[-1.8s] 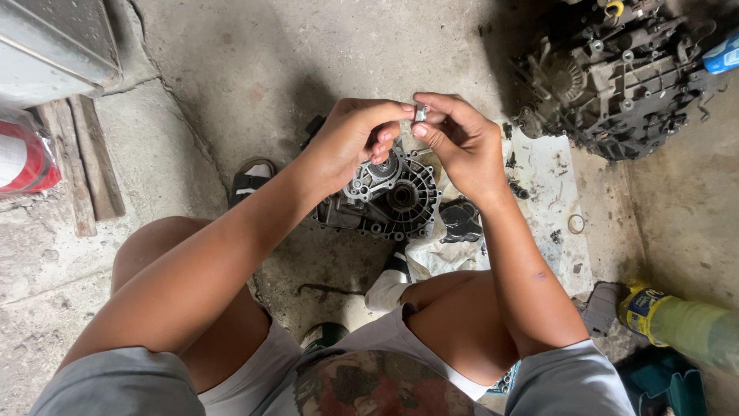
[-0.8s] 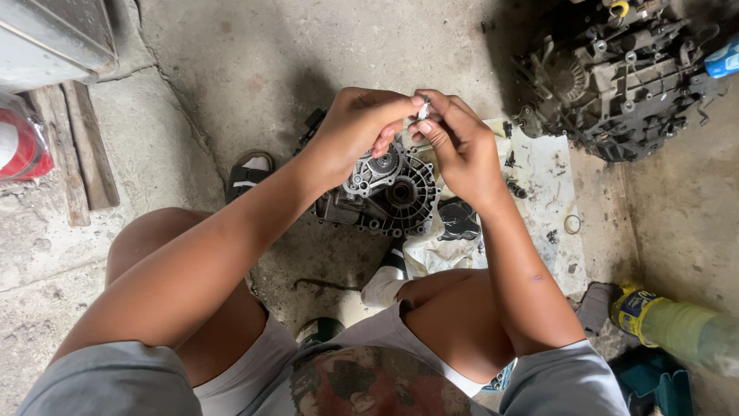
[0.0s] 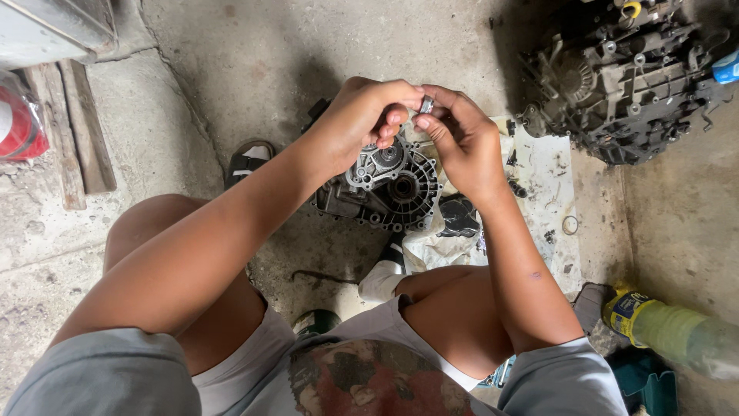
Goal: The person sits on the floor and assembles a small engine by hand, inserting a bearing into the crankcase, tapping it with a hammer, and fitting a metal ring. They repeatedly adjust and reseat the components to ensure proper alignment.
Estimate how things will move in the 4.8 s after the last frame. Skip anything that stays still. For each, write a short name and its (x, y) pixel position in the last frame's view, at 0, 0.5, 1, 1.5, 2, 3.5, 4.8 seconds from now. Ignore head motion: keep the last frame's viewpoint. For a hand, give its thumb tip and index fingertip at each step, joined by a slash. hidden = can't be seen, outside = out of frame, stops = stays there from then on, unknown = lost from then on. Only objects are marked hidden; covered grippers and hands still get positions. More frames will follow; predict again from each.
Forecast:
small silver metal bearing ring: (426, 105) (404, 114) (362, 125) (365, 124) (366, 122) hidden hidden
left hand: (412, 92)/(404, 112) (379, 25)/(373, 56) (305, 128)/(306, 129) (351, 131)/(355, 108) (358, 136)/(350, 124) (361, 144)/(359, 118) (361, 143)/(354, 123)
right hand: (420, 121)/(421, 89) (397, 127)/(402, 98) (370, 137)/(363, 116) (369, 136)/(366, 115) (364, 136)/(377, 120) stops

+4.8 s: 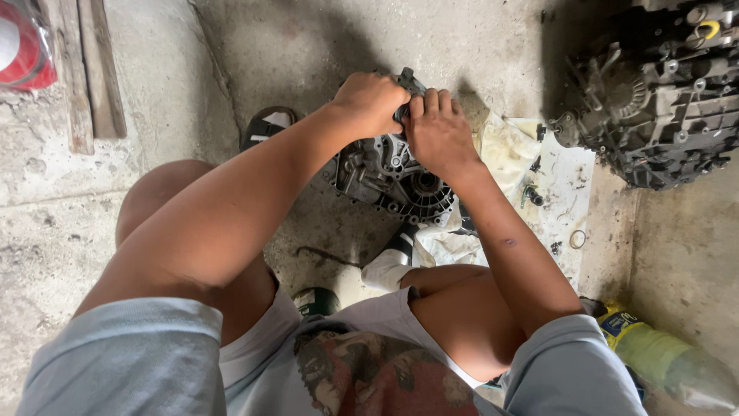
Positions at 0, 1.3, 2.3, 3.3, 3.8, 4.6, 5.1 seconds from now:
left hand: (398, 131)/(394, 109) (385, 135)/(381, 109) (375, 126)/(386, 100) (357, 132)/(359, 84) (360, 127)/(354, 104) (380, 143)/(385, 95) (350, 122)/(349, 86)
right hand: (405, 120)/(419, 106) (418, 134)/(414, 105) (392, 128)/(414, 112) (399, 127)/(416, 112) (411, 128)/(416, 114) (552, 184)/(560, 185) (450, 317)/(447, 321)

